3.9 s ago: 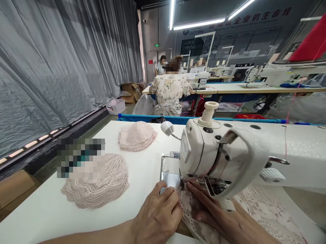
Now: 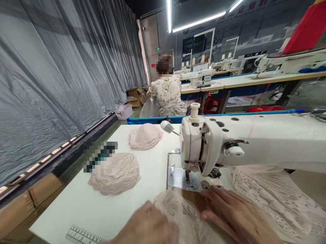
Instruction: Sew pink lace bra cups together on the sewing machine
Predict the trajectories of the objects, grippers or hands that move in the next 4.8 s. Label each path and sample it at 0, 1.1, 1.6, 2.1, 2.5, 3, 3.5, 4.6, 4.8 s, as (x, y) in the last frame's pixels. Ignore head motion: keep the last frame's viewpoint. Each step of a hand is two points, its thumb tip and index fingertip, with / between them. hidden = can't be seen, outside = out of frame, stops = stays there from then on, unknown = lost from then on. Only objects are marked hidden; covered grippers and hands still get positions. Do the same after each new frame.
pink lace bra cup: (182, 217) (191, 226) (195, 219) (189, 207) (191, 192) (187, 188) (187, 187) (181, 172) (182, 171)
right hand: (201, 212)/(201, 201) (203, 198)/(216, 218) (204, 185)/(214, 203) (195, 213)/(193, 203) (200, 187)/(192, 176) (200, 212)/(194, 213) (204, 217)/(193, 216) (194, 208)/(190, 183) (193, 206)/(189, 180)

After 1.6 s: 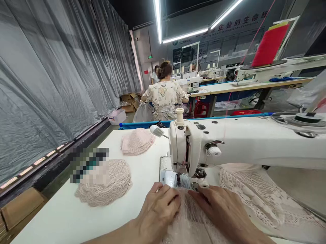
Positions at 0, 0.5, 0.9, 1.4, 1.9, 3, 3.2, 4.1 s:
pink lace bra cup: (187, 222) (181, 211) (183, 194) (179, 190) (178, 190) (173, 175) (174, 174) (171, 169)
left hand: (183, 202)/(183, 201) (177, 199)/(179, 190) (174, 179)/(169, 178) (176, 208)/(177, 213) (175, 208)/(176, 215) (183, 201)/(179, 189) (183, 198)/(179, 187) (172, 189)/(171, 191)
right hand: (195, 186)/(205, 203) (186, 215)/(185, 206) (190, 188)/(183, 178) (191, 214)/(186, 216) (195, 218)/(185, 219) (186, 210)/(182, 185) (185, 208)/(181, 183) (189, 206)/(185, 188)

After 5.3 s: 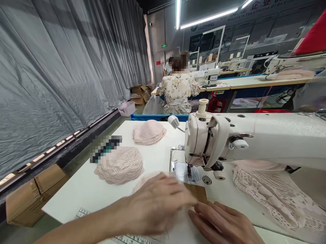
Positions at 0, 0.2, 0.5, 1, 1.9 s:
pink lace bra cup: (158, 211) (157, 214) (160, 208) (162, 206) (170, 204)
left hand: (175, 209)/(193, 209) (186, 196)/(205, 186) (176, 186)/(184, 175) (177, 179)/(174, 181) (178, 193)/(180, 194)

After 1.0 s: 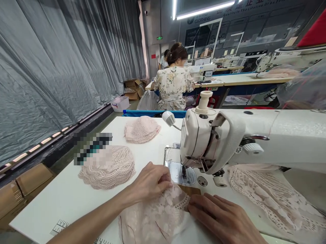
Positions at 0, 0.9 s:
pink lace bra cup: (154, 216) (163, 213)
left hand: (171, 183)/(167, 184) (172, 199)/(174, 200)

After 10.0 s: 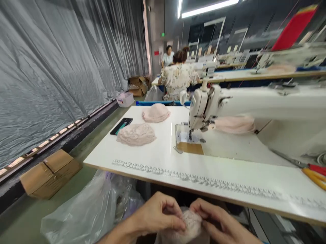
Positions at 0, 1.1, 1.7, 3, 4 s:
pink lace bra cup: (184, 228) (196, 239) (199, 236) (203, 235) (197, 232)
left hand: (188, 232)/(182, 227) (201, 230)/(195, 235) (196, 237)/(199, 234) (203, 235)/(199, 240) (194, 232)/(192, 231)
right hand: (199, 226)/(192, 226) (201, 231)/(209, 240) (201, 237)/(214, 236) (204, 228)/(215, 236) (202, 227)/(211, 238)

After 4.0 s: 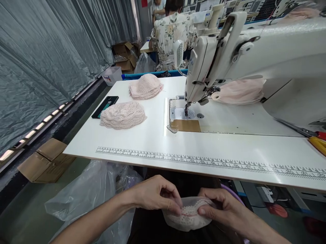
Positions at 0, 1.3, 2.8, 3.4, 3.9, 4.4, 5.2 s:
pink lace bra cup: (188, 213) (191, 212) (186, 210) (180, 217) (185, 216) stops
left hand: (185, 214)/(184, 211) (193, 220)/(189, 215) (188, 208)/(187, 210) (182, 213)/(182, 211) (175, 214)/(178, 214) (185, 221)/(184, 214) (188, 229)/(188, 219)
right hand: (194, 208)/(203, 215) (192, 215)/(199, 216) (190, 210)/(196, 215) (191, 216)/(196, 219) (194, 213)/(206, 220) (192, 216)/(198, 222) (191, 218)/(202, 223)

